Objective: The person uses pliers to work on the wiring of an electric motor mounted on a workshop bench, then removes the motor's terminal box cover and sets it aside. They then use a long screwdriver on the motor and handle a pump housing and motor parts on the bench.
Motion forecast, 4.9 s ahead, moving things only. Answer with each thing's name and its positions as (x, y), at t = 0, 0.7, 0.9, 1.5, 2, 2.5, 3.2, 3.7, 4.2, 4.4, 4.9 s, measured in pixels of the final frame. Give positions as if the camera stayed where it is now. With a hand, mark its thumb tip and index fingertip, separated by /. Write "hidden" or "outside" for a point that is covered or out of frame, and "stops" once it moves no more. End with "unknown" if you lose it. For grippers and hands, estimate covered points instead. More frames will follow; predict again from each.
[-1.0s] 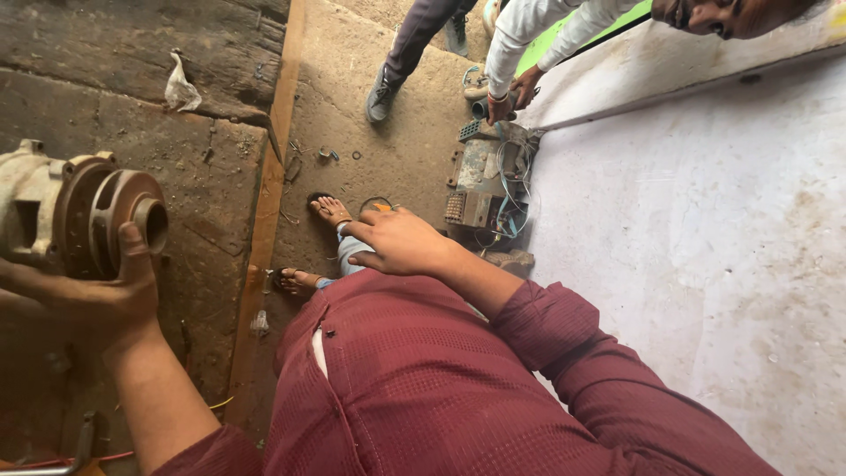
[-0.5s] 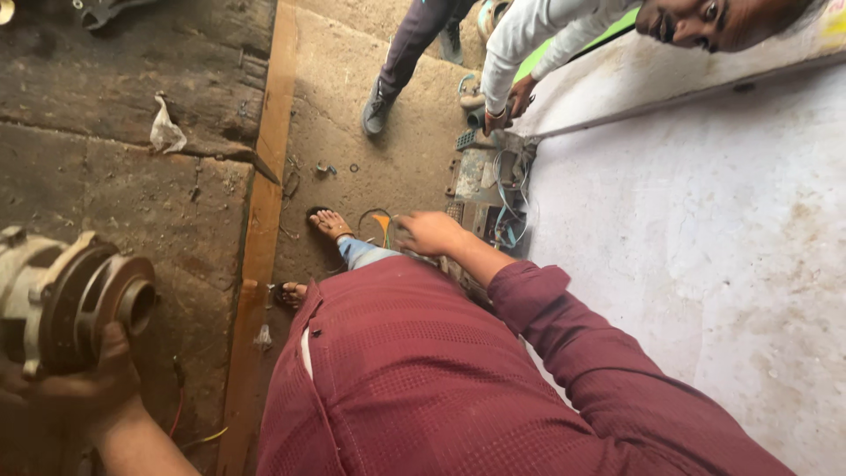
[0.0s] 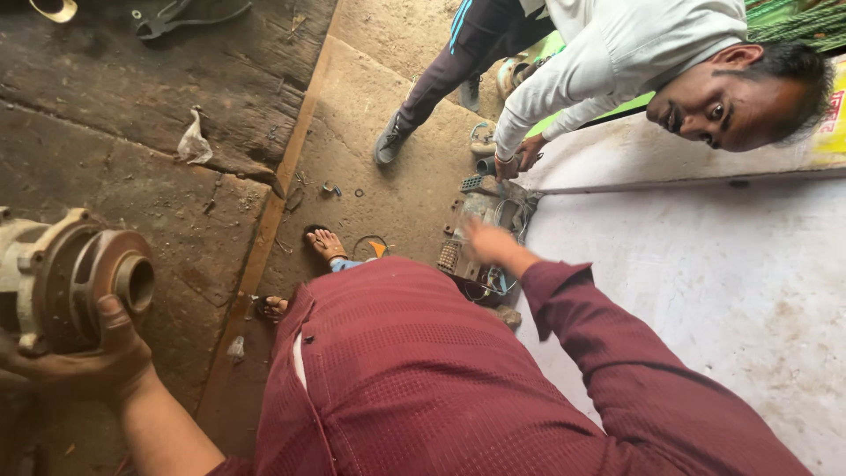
pump rotor assembly with impeller: (40, 282) outside outside outside outside outside outside outside outside (12, 274) outside
left hand: (116, 308)/outside (105, 321)/outside (60, 389)/outside (59, 418)/(14, 425) (105, 392)/(43, 385) (164, 381)/(125, 381) (104, 406)/(66, 423) (103, 391)/(75, 403) (40, 348)/outside (58, 303)/outside (15, 321)/outside
right hand: (459, 243)/(462, 209) (362, 248)/(349, 228) (367, 242)/(352, 226) (294, 284)/(286, 261) (357, 341)/(365, 319) (390, 339)/(400, 322) (367, 214)/(373, 210) (231, 214)/(231, 205) (206, 280)/(201, 267) (217, 279)/(213, 268) (203, 330)/(190, 311)

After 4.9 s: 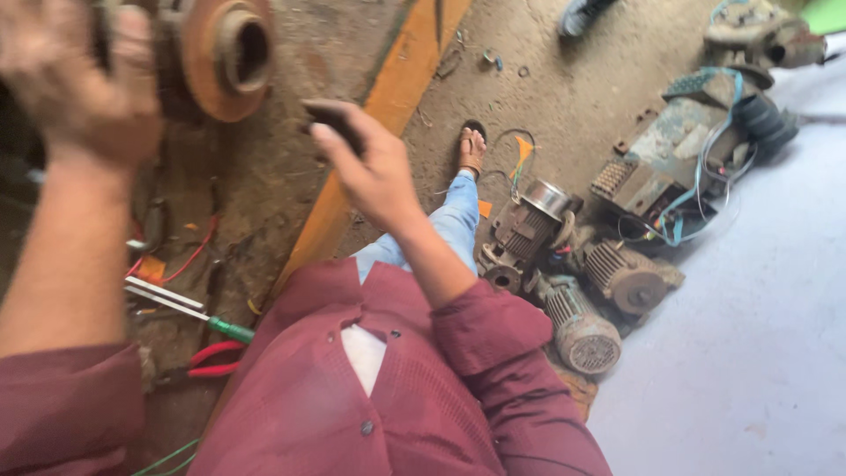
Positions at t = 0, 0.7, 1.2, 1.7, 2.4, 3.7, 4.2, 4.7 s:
pump rotor assembly with impeller: (126, 33) (120, 27) outside outside outside (188, 31) outside (178, 5)
left hand: (129, 38)/(106, 7) (128, 40)/outside outside (181, 151)/(137, 140) (171, 146)/(130, 135) unknown
right hand: (322, 130)/(313, 103) (246, 74)/(249, 33) (309, 86)/(304, 72) (325, 107)/(320, 93) (402, 50)/(394, 33) (208, 68)/outside (259, 64)/outside (582, 205)/(624, 183)

